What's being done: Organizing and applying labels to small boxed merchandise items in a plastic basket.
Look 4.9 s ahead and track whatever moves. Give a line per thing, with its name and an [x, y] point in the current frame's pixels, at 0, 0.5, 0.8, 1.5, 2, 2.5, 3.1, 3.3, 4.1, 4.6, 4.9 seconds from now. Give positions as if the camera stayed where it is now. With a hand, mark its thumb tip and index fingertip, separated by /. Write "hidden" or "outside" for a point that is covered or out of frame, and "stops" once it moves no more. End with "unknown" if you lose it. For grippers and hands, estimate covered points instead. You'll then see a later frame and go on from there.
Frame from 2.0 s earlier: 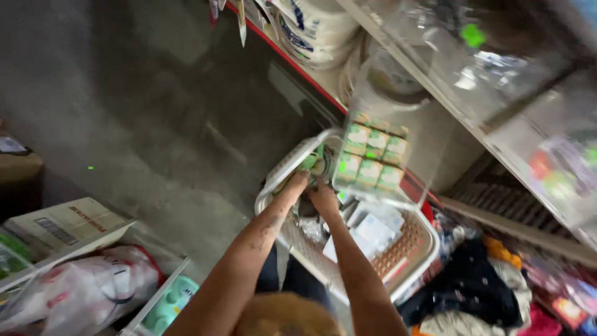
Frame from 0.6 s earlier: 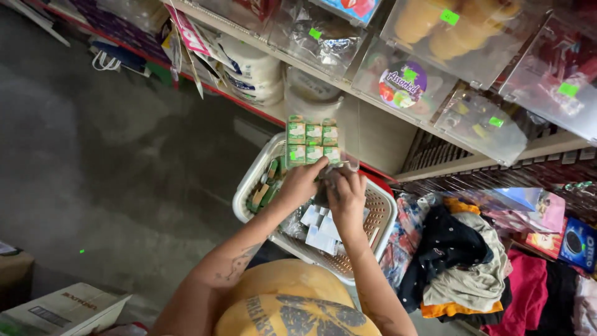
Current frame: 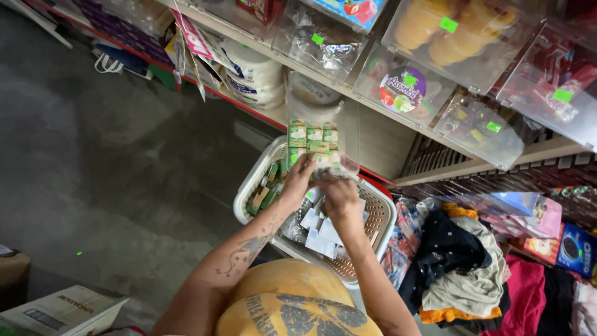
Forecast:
grey wiping cloth: [325, 179] [341, 182] [329, 160] [321, 156] [283, 225] [280, 214] [271, 208] [269, 211] [338, 168] [331, 152] [359, 163]
small green and tan box: [321, 161] [326, 148] [312, 135] [307, 138] [312, 128] stops
small green and tan box: hidden hidden hidden hidden hidden hidden [264, 191] [264, 218] [325, 159] [320, 157] [335, 153]
left hand: [316, 156]/[319, 158] [323, 149]/[324, 151] [311, 140]/[307, 130] [298, 150]/[300, 129] [273, 216]/[269, 221] [271, 199]/[270, 202] [261, 190]/[261, 192] [269, 205]/[270, 209] [331, 170]/[333, 156] [317, 136]/[334, 141] [341, 151]/[339, 140]
right hand: [326, 191]/[318, 186] [328, 164]/[333, 159] [321, 144]/[326, 141] [316, 144]/[326, 145] [273, 216]/[276, 212] [272, 197]/[274, 195] [264, 199]/[271, 195] [272, 213]/[270, 209] [340, 163]/[344, 160] [312, 168]/[330, 150] [366, 151]/[373, 139]

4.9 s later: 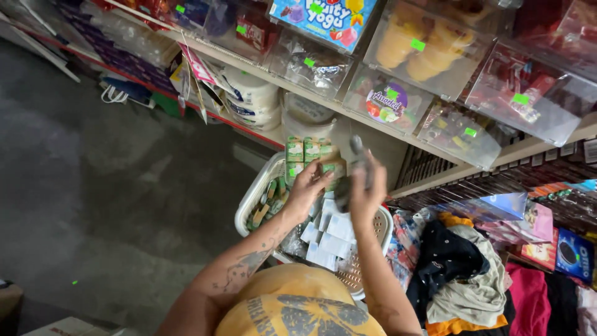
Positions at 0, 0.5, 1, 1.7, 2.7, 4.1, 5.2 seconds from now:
grey wiping cloth: [352, 179] [331, 211] [328, 195] [333, 180] [333, 187] [323, 166] [329, 188]
small green and tan box: [329, 172] [312, 166] [315, 167] [323, 160] [314, 172] [307, 160] [324, 152]
left hand: [334, 169]/[332, 160] [298, 147]/[317, 150] [311, 145]/[331, 148] [323, 174]/[327, 155] [309, 151]/[322, 162] [307, 155]/[302, 151] [312, 165]/[319, 148]
right hand: [357, 168]/[362, 157] [324, 197]/[329, 193] [322, 197]/[322, 185] [329, 181]/[332, 170] [334, 174]/[335, 168] [322, 179]/[321, 174] [334, 164]/[338, 168]

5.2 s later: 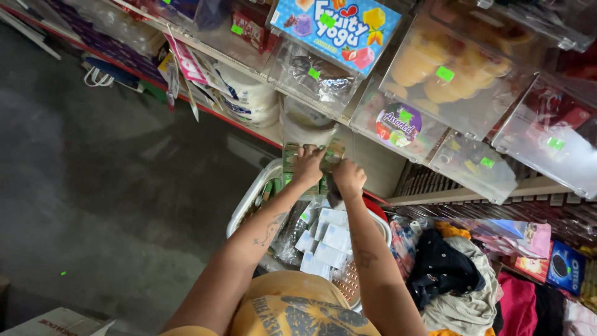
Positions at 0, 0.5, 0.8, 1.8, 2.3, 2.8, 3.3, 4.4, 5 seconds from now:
grey wiping cloth: [334, 191] [326, 193] [327, 202] hidden hidden [311, 235] [295, 163] [294, 142] [300, 191]
small green and tan box: hidden hidden hidden hidden hidden [288, 211] [285, 157] [290, 145] [288, 131]
left hand: [318, 168]/[325, 149] [310, 178]/[312, 154] [302, 186]/[304, 168] [263, 241]/[258, 235] [267, 242]/[267, 224] [299, 228]/[288, 213] [285, 175]/[288, 141] [297, 151]/[294, 132] [284, 129]/[280, 118]
right hand: [340, 166]/[344, 171] [336, 171]/[337, 174] [328, 175]/[335, 173] [272, 234]/[272, 222] [266, 239]/[271, 227] [293, 219]/[301, 204] [296, 165]/[293, 153] [297, 169]/[290, 144] [309, 186]/[301, 178]

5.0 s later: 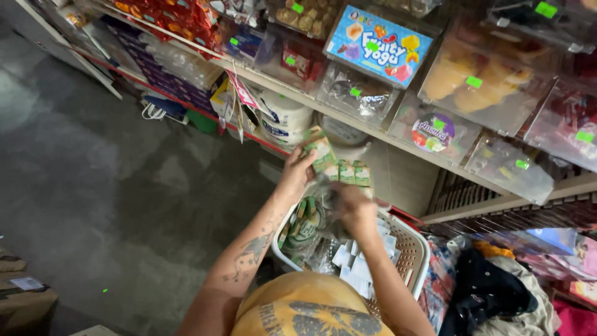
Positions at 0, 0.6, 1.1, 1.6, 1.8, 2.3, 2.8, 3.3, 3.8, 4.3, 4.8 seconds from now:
grey wiping cloth: [331, 205] [349, 182] [365, 188] [382, 220] [377, 223] [374, 226] [377, 235] [337, 274] [325, 274] [305, 277] [311, 283]
small green and tan box: [320, 151] [331, 167] [350, 177] [372, 197] [370, 199] [367, 205] stops
left hand: [317, 149]/[312, 139] [330, 148]/[326, 144] [352, 185]/[354, 171] [368, 197]/[377, 185] [363, 198]/[374, 190] [368, 197]/[370, 196] [366, 201]/[371, 197] [322, 222]/[323, 231] [317, 210]/[314, 226] [296, 259]/[291, 257] [290, 280]/[310, 248]
right hand: [339, 202]/[333, 193] [351, 176]/[356, 160] [360, 179]/[370, 178] [382, 193]/[389, 195] [379, 195]/[385, 198] [369, 196]/[380, 205] [373, 209]/[374, 204] [325, 261]/[329, 257] [312, 251]/[312, 250] [283, 246]/[284, 244] [328, 287]/[303, 265]

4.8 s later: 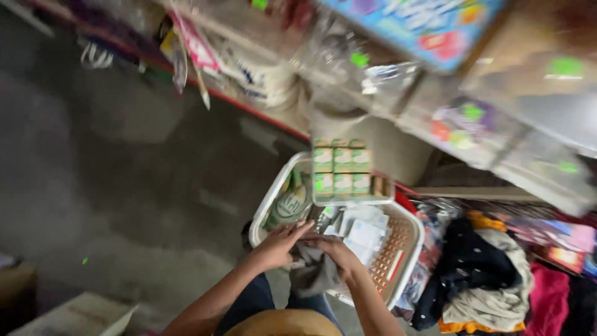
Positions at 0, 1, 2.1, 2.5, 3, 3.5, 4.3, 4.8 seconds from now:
grey wiping cloth: [314, 269] [425, 185] [389, 184] [407, 199] [395, 207] [397, 210] [387, 225] [399, 189]
small green and tan box: [303, 240] [371, 147] [370, 155] [373, 147] [370, 144] [368, 152] [370, 151] [380, 146]
left hand: [290, 256]/[311, 223] [404, 177]/[379, 141] [396, 179]/[400, 164] [385, 163]/[386, 148] [388, 163]/[381, 137] [382, 172]/[386, 148] [388, 156]/[384, 141] [397, 155]/[387, 134]
right hand: [335, 276]/[304, 245] [430, 180]/[436, 181] [383, 177]/[392, 186] [418, 173]/[424, 174] [394, 191]/[400, 181] [409, 179]/[408, 181] [396, 182]/[390, 183] [402, 165]/[406, 164]

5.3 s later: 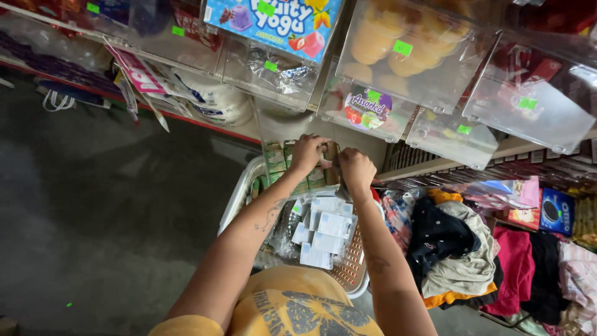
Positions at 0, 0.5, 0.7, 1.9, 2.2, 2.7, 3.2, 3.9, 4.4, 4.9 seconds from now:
grey wiping cloth: [342, 184] [346, 184] [354, 196] [271, 232] [302, 242] [315, 169] [312, 169] [320, 176] [359, 190] [340, 195]
small green and tan box: hidden hidden hidden [266, 215] [275, 213] [307, 168] [305, 155] [313, 171] [343, 153] [324, 170]
left hand: [326, 146]/[330, 141] [327, 156]/[328, 152] [329, 158]/[333, 150] [266, 227]/[271, 209] [285, 228]/[283, 211] [309, 185]/[307, 159] [304, 139]/[304, 140] [327, 182]/[324, 168] [345, 162]/[336, 148] [322, 175]/[315, 164]
right hand: [341, 156]/[344, 158] [338, 161]/[346, 160] [347, 174]/[357, 175] [263, 226]/[264, 223] [304, 216]/[302, 209] [306, 181]/[310, 176] [305, 178]/[304, 178] [312, 176]/[318, 175] [345, 169]/[354, 169] [336, 175]/[339, 174]

